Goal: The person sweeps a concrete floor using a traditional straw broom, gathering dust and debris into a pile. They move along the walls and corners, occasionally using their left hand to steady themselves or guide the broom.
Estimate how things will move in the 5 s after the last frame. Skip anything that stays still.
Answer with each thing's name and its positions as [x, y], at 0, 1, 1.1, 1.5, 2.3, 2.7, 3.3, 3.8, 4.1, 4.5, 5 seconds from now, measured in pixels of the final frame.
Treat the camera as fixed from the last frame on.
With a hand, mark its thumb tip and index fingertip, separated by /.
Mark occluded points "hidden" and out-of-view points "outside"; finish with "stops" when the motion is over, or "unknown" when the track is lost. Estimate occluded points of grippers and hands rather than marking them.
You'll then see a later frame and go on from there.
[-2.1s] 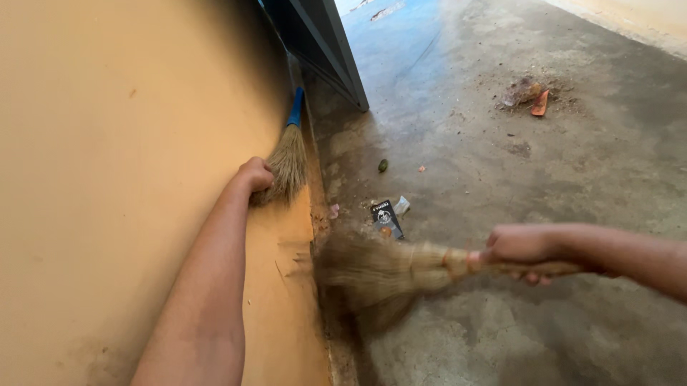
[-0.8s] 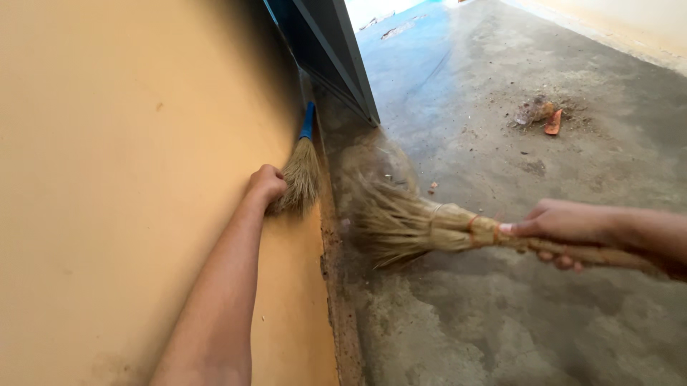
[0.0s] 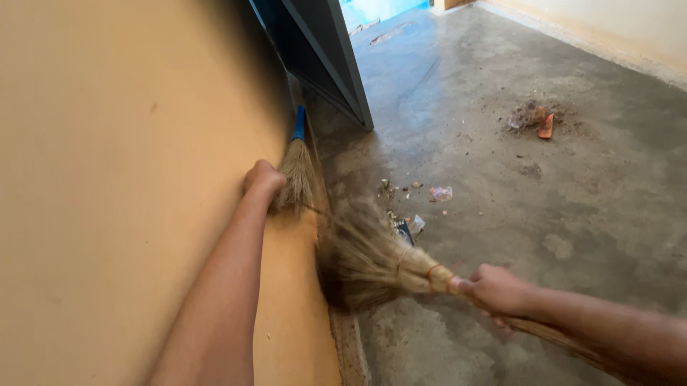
straw broom tied with orange string: [442, 280] [429, 219] [419, 220] [423, 210] [502, 164] [447, 262] [488, 173] [465, 190] [444, 257] [447, 278] [475, 307]
grass broom with blue handle: [297, 150] [299, 141] [296, 143] [307, 142] [307, 142] [306, 143] [309, 154] [305, 163] stops
left hand: [277, 179]/[271, 175] [279, 152]/[276, 148] [276, 153]/[274, 148] [275, 147]/[273, 142] [282, 173]/[281, 163] [285, 182]/[282, 169] [287, 197]/[285, 186] [286, 215]/[286, 204] stops
right hand: [452, 283]/[470, 305] [437, 227]/[460, 239] [431, 227]/[448, 239] [425, 213]/[446, 225] [500, 168]/[529, 187] [455, 254]/[487, 263] [500, 177]/[536, 193] [467, 197]/[492, 205] [444, 256]/[472, 252] [450, 273]/[490, 278] [489, 301]/[523, 307]

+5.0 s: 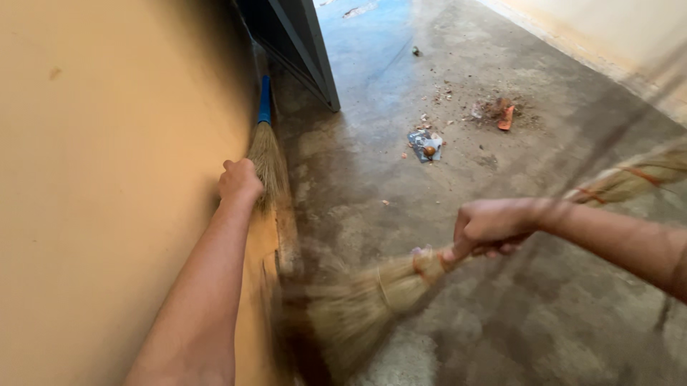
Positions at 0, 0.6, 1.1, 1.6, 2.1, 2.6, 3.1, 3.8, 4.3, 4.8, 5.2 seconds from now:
straw broom tied with orange string: [435, 263] [485, 165] [533, 178] [602, 198] [680, 100] [566, 145] [478, 164] [460, 120] [413, 93] [363, 125] [355, 124]
grass broom with blue handle: [263, 134] [269, 148] [296, 184] [296, 184] [296, 184] [296, 184] [296, 184] [291, 140] [273, 145] [239, 117] [227, 105]
left hand: [252, 186]/[248, 174] [276, 247]/[275, 236] [307, 183]/[312, 171] [342, 171]/[348, 160] [383, 174]/[389, 161] [366, 197]/[361, 180] [352, 134]/[349, 124] [306, 148]/[299, 144] [284, 160]/[267, 136] [251, 135]/[233, 102] [235, 122]/[225, 93]
right hand: [447, 256]/[478, 259] [500, 171]/[526, 181] [550, 178]/[579, 161] [621, 189]/[657, 184] [684, 118]/outside [569, 152]/[586, 146] [479, 165]/[493, 156] [474, 117]/[496, 121] [415, 94]/[434, 94] [371, 124]/[390, 129] [358, 126]/[375, 133]

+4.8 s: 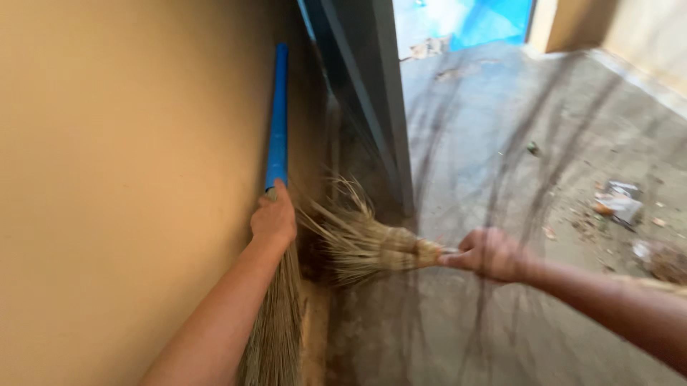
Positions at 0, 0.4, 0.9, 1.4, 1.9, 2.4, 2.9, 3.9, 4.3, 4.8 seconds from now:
straw broom tied with orange string: [432, 253] [418, 236] [356, 247] [326, 203] [309, 196] [393, 243] [455, 230] [504, 250] [597, 244] [600, 174]
grass broom with blue handle: [276, 200] [262, 191] [262, 185] [241, 185] [211, 196] [265, 220] [289, 220] [325, 239] [354, 271] [354, 271]
left hand: [286, 225]/[274, 179] [269, 210]/[266, 171] [270, 208]/[265, 172] [262, 210]/[245, 170] [239, 221]/[219, 178] [281, 235]/[277, 214] [301, 233]/[294, 217] [330, 253]/[329, 245] [434, 116]/[436, 113] [349, 119]/[342, 117]
right hand: [444, 260]/[468, 268] [422, 242]/[442, 255] [352, 277]/[361, 254] [322, 205]/[322, 206] [301, 200]/[302, 203] [386, 240]/[403, 256] [496, 242]/[490, 233] [527, 258]/[550, 269] [619, 254]/[650, 262] [611, 177]/[639, 197]

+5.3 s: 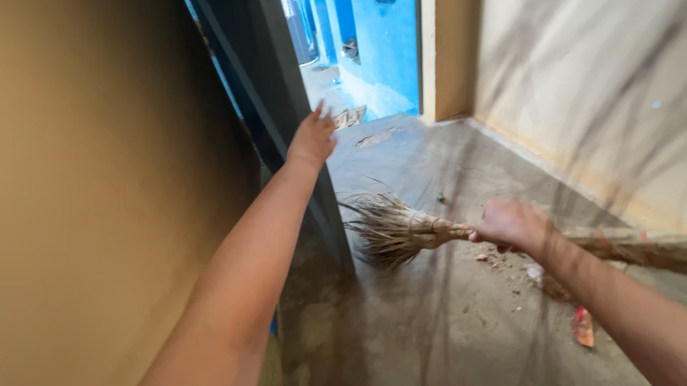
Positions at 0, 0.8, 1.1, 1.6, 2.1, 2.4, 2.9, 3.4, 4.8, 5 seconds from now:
straw broom tied with orange string: [459, 231] [445, 264] [435, 259] [362, 251] [355, 245] [387, 205] [412, 229] [470, 276] [566, 235] [561, 209]
blue metal door: [274, 118] [219, 159] [198, 161] [145, 181] [167, 173] [155, 171] [184, 146] [183, 157] stops
left hand: [321, 145]/[330, 133] [245, 187]/[248, 182] [219, 198]/[221, 188] [157, 267]/[171, 241] [161, 257]/[179, 236] [158, 242]/[175, 223] [194, 202]/[191, 200] [293, 269]/[293, 257] [434, 250]/[419, 247] [454, 234]/[438, 235]
right hand: [469, 234]/[488, 242] [463, 264]/[484, 271] [435, 266]/[455, 261] [365, 260]/[381, 255] [350, 246]/[357, 242] [384, 206]/[386, 208] [409, 235]/[426, 225] [479, 271]/[497, 269] [578, 237]/[589, 233] [555, 218]/[584, 224]

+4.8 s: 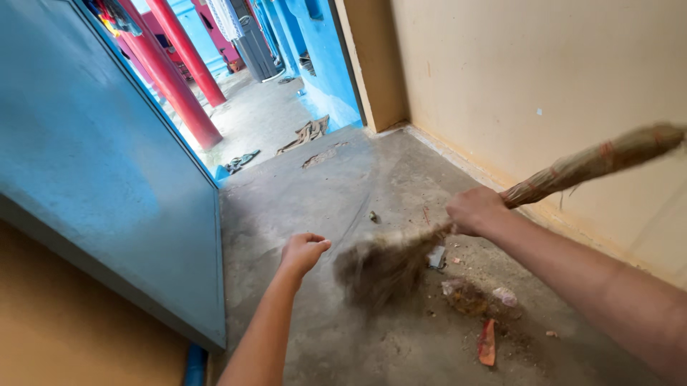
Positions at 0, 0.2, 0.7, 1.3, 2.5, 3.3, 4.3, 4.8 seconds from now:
straw broom tied with orange string: [451, 226] [446, 202] [380, 210] [467, 241] [451, 243] [373, 216] [285, 235] [341, 237]
left hand: [329, 244]/[323, 241] [353, 229]/[345, 230] [385, 200]/[380, 197] [481, 249]/[473, 250] [473, 252]/[480, 248] [389, 222]/[398, 220] [295, 249]/[308, 241] [350, 247]/[365, 241]
right hand: [460, 228]/[471, 223] [440, 211]/[466, 215] [414, 209]/[425, 219] [557, 206]/[571, 197] [514, 195]/[518, 186] [460, 185]/[463, 182] stops

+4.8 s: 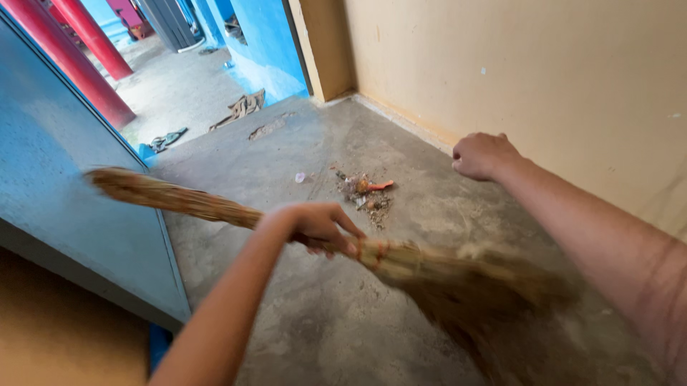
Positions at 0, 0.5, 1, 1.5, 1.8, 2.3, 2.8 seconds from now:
straw broom tied with orange string: [333, 241] [268, 199] [217, 252] [213, 235] [218, 200] [342, 198] [527, 242]
left hand: [349, 254]/[361, 241] [288, 178]/[285, 182] [243, 263]/[253, 251] [226, 236]/[228, 227] [247, 197]/[242, 192] [365, 194]/[362, 193] [549, 250]/[558, 245]
right hand: [459, 164]/[458, 161] [459, 167]/[458, 159] [425, 163]/[422, 157] [427, 164]/[424, 159] [437, 165]/[436, 156] [480, 171]/[479, 163] [556, 165]/[548, 154]

